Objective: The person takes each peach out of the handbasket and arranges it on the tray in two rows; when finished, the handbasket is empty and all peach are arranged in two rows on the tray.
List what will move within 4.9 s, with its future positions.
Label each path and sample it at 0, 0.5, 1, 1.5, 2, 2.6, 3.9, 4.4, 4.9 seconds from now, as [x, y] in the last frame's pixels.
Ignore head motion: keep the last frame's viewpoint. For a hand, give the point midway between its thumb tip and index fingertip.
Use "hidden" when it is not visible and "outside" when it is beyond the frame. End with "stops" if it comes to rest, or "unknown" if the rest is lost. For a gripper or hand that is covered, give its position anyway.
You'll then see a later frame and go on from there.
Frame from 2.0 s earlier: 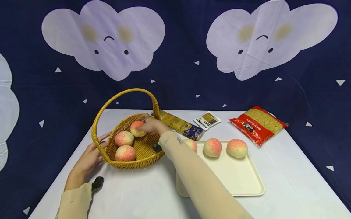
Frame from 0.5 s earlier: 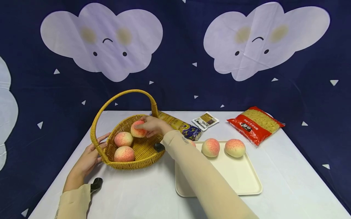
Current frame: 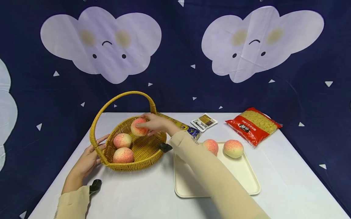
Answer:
pink and cream peach: [139, 127] [145, 127] [160, 131] [174, 138] [185, 152] [187, 170] [188, 175] stops
right hand: [137, 122] [143, 122] [158, 127] [174, 134] [184, 149] [187, 167] [186, 174] [186, 172] [172, 150]

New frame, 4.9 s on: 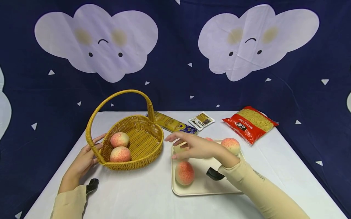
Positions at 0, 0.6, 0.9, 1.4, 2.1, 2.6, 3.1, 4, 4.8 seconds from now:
pink and cream peach: [120, 140] [120, 140] [120, 140] [120, 140] [119, 140] [121, 140] [125, 139] [136, 127] [154, 125]
right hand: [169, 149] [141, 130] [132, 127] [122, 130] [116, 137] [118, 139] [120, 137] [132, 125] [152, 124]

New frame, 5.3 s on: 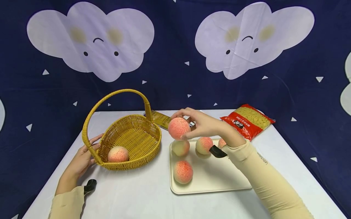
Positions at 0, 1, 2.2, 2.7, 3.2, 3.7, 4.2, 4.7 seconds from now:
pink and cream peach: [179, 129] [209, 159] [208, 169] stops
right hand: [177, 129] [208, 159] [207, 169] [207, 169] [209, 159] [178, 140] [142, 134] [122, 133]

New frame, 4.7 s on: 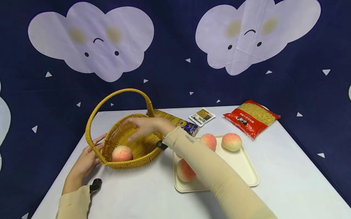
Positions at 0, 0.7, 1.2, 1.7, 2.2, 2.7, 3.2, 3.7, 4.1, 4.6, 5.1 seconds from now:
pink and cream peach: [122, 155] [122, 155] [122, 154] [125, 153] [128, 150] [130, 149] [131, 137] [144, 124] [160, 120] [190, 123] [221, 135]
right hand: [125, 133] [113, 145] [113, 153] [117, 154] [124, 148] [130, 149] [130, 135] [142, 123] [159, 120] [190, 123] [219, 135]

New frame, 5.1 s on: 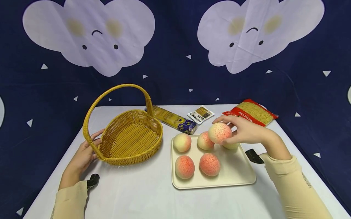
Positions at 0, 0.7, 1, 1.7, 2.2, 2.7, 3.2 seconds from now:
pink and cream peach: [220, 133] [242, 153] [243, 157] [242, 161] [239, 161] [239, 162] [235, 162]
left hand: [103, 134] [103, 134] [103, 134] [103, 135] [103, 134] [103, 134] [94, 128]
right hand: [218, 134] [241, 152] [242, 157] [241, 162] [239, 161] [238, 162] [239, 157]

